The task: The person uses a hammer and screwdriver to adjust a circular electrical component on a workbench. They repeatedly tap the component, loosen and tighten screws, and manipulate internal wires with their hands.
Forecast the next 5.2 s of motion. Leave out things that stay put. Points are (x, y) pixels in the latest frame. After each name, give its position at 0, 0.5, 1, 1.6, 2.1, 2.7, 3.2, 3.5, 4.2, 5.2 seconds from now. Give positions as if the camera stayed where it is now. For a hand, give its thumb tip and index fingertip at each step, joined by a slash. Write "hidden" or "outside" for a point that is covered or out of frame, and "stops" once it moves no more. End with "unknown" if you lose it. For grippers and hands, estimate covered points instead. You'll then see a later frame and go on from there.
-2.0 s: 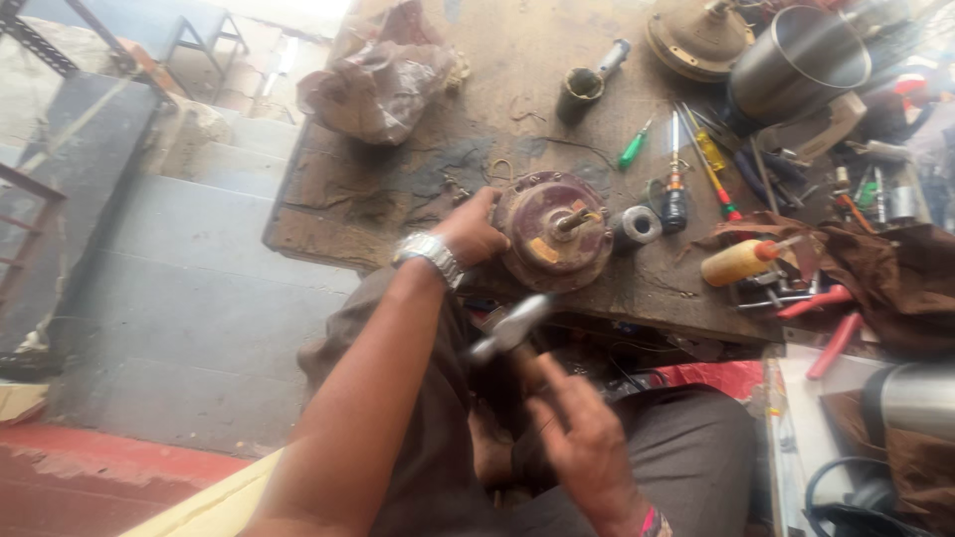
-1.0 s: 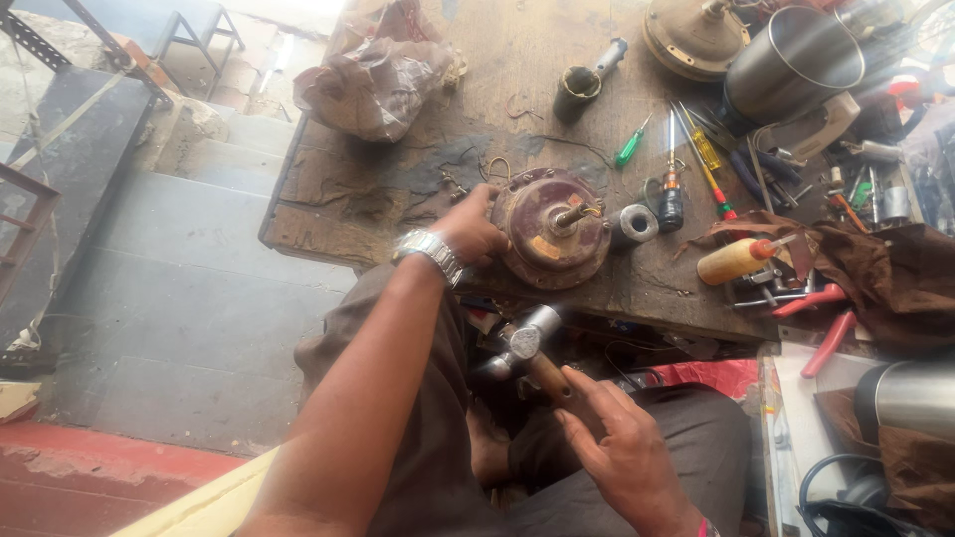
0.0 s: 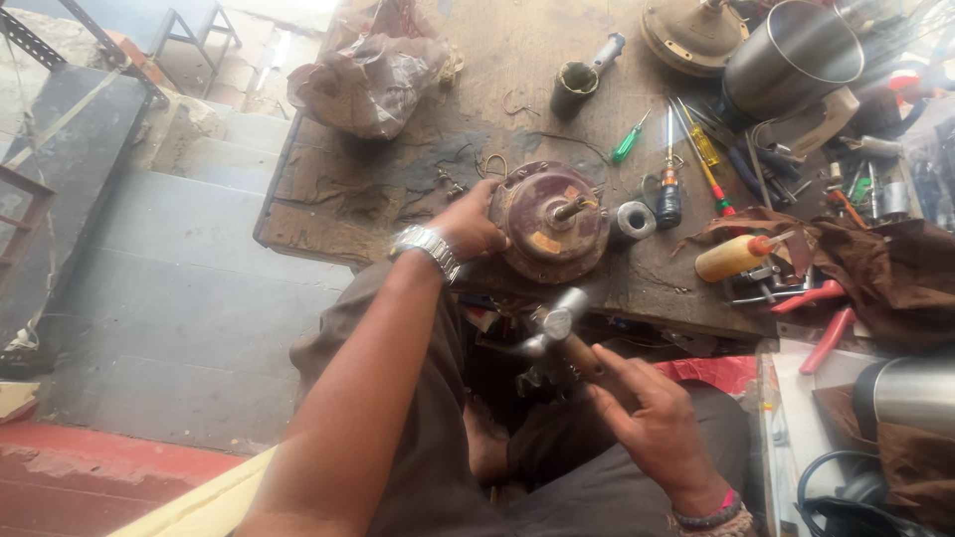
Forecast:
ball-peen hammer with wooden handle: (576, 351) (553, 340) (569, 346) (639, 336) (641, 313) (636, 333) (637, 334) (628, 343) (615, 333) (655, 288)
left hand: (506, 244)/(497, 181) (509, 245)/(500, 177) (508, 240)/(501, 178) (501, 228)/(499, 187) (504, 197)/(503, 170) (584, 268)/(561, 165) (589, 223)/(577, 179) (589, 235)/(587, 188) (589, 234)/(582, 187) (423, 174)/(431, 161)
right hand: (592, 395)/(598, 348) (569, 381)/(573, 334) (583, 388)/(592, 346) (640, 370)/(657, 339) (645, 337)/(655, 299) (633, 353)/(645, 324) (633, 355)/(647, 329) (626, 372)/(634, 336) (616, 356)/(621, 324) (477, 268)/(468, 248)

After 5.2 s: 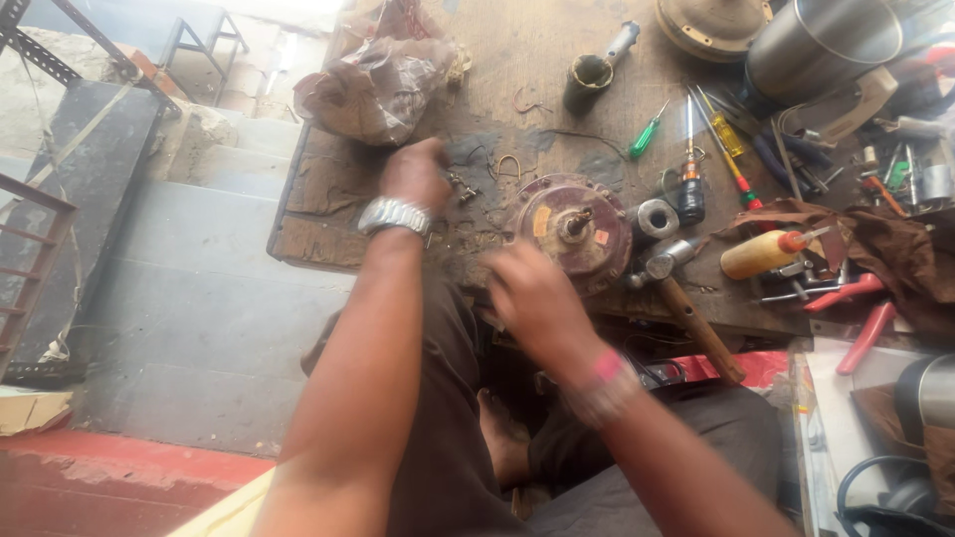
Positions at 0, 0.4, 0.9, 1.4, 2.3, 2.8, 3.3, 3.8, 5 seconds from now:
small metal screws: (461, 188) (503, 186) (563, 183) (633, 180) (618, 180) (615, 183) (609, 176) (578, 179) (596, 184)
left hand: (437, 178)/(445, 164) (450, 176)/(455, 169) (472, 168)/(473, 161) (508, 238)/(506, 233) (508, 231)/(504, 230) (510, 236)/(499, 229) (511, 227)/(501, 231) (568, 191)/(578, 171) (538, 191)/(533, 186)
right hand: (496, 279)/(486, 258) (469, 211)/(469, 210) (514, 196)/(512, 184) (637, 183)/(633, 169) (618, 179)/(614, 168) (613, 180)/(609, 168) (620, 180)/(615, 171) (588, 182)/(581, 171) (602, 190)/(599, 182)

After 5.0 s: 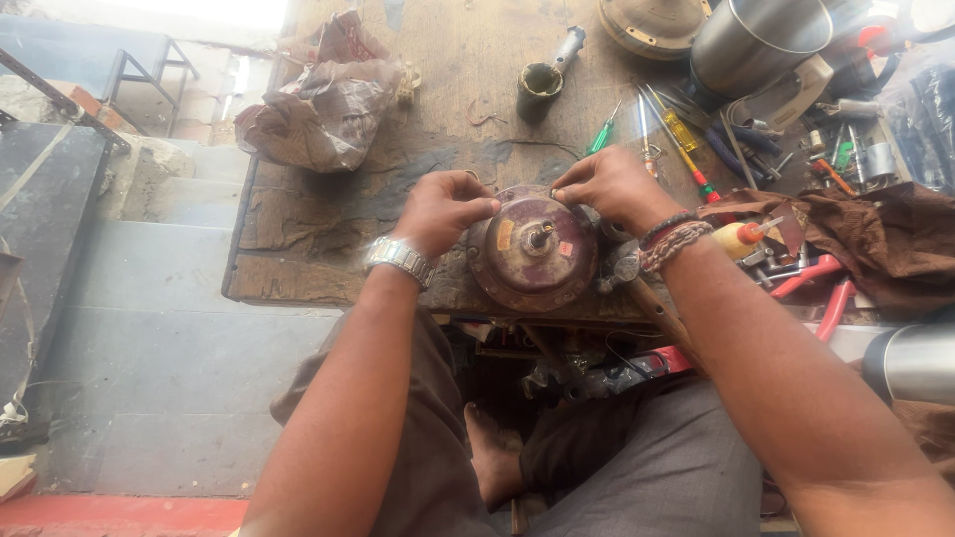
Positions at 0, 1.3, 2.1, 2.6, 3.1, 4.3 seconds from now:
small metal screws: (554, 192) (504, 185) (575, 299) (573, 291) (577, 296) hidden
left hand: (495, 206)/(491, 200) (499, 185)/(504, 185) (479, 256)/(473, 230) (479, 256)/(466, 226) (479, 249)/(471, 234) (481, 248)/(475, 242)
right hand: (560, 199)/(556, 190) (509, 196)/(500, 175) (576, 304)/(583, 296) (580, 305)/(576, 293) (595, 313)/(588, 297) (623, 327)/(622, 314)

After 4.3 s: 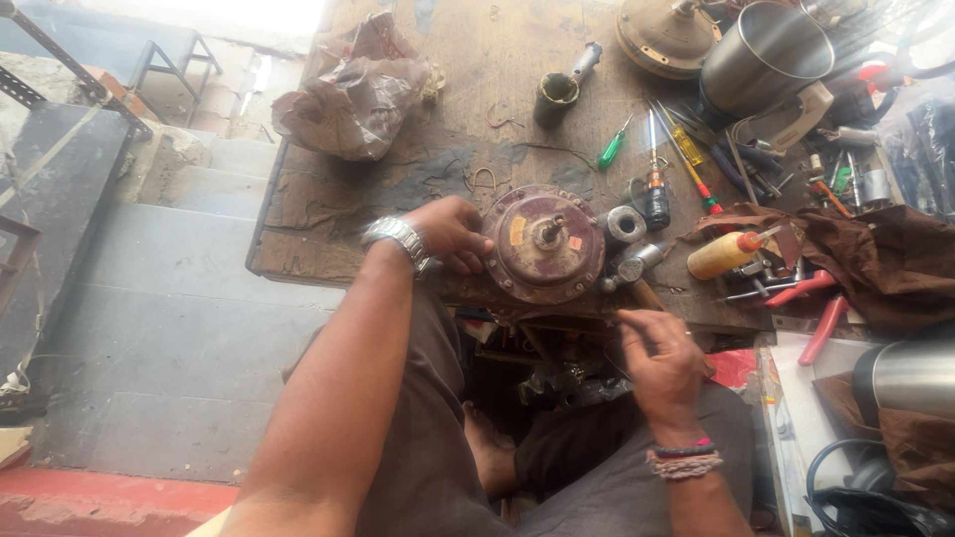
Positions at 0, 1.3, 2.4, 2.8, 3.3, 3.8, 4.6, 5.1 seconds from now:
round maroon fan motor: (545, 245) (547, 253) (534, 252) (528, 249) stops
screwdriver with black and orange handle: (655, 179) (657, 187) (651, 259) (675, 267) (661, 260) (668, 228) (655, 254) (620, 265)
left hand: (491, 243)/(485, 238) (574, 258)/(539, 193) (561, 241)/(526, 186) (561, 240)/(519, 180) stops
right hand: (624, 326)/(624, 314) (646, 215)/(668, 190) (643, 258)/(700, 199) (684, 277)/(762, 224) (668, 272)/(733, 220) (681, 229)/(732, 165) (663, 267)/(722, 199) (629, 278)/(677, 210)

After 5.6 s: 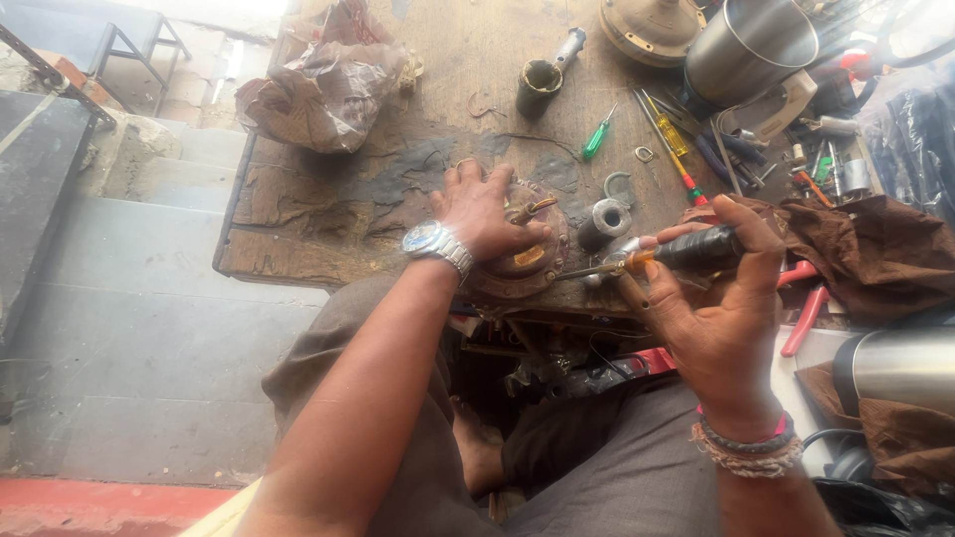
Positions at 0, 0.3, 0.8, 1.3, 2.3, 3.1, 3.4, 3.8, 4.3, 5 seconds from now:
screwdriver with black and orange handle: (642, 260) (635, 256) (605, 248) (610, 248) (607, 249) (610, 251) (598, 256) (600, 261) (601, 261) (612, 266)
right hand: (647, 270)/(712, 204) (642, 265)/(709, 203) (594, 252)/(655, 172) (612, 255)/(645, 174) (603, 257)/(648, 176) (608, 251)/(651, 178) (595, 266)/(635, 186) (592, 266)/(636, 196) (598, 275)/(632, 213) (624, 284)/(649, 248)

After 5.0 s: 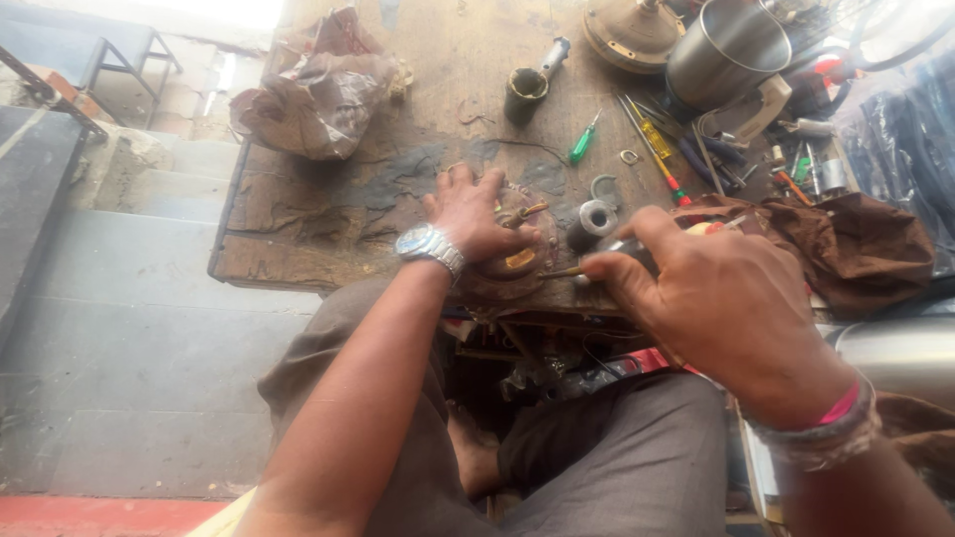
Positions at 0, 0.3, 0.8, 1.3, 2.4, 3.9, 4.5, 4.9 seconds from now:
ball-peen hammer with wooden handle: (634, 308) (634, 308) (634, 308) (634, 308) (634, 308) (634, 308) (619, 296) (614, 294)
screwdriver with black and orange handle: (604, 267) (605, 252) (593, 261) (586, 266) (609, 272) (725, 250) (641, 237) (641, 237)
left hand: (538, 242)/(500, 176) (538, 243)/(501, 177) (539, 243)/(501, 177) (541, 246)/(503, 178) (544, 248)/(505, 181) (544, 247)/(517, 177) (540, 248)/(521, 182) (543, 246)/(523, 183)
right hand: (616, 283)/(640, 248) (609, 272)/(609, 214) (602, 260)/(636, 210) (590, 261)/(614, 215) (628, 300)/(603, 259) (732, 271)/(740, 239) (613, 316)/(629, 283) (608, 307)/(622, 272)

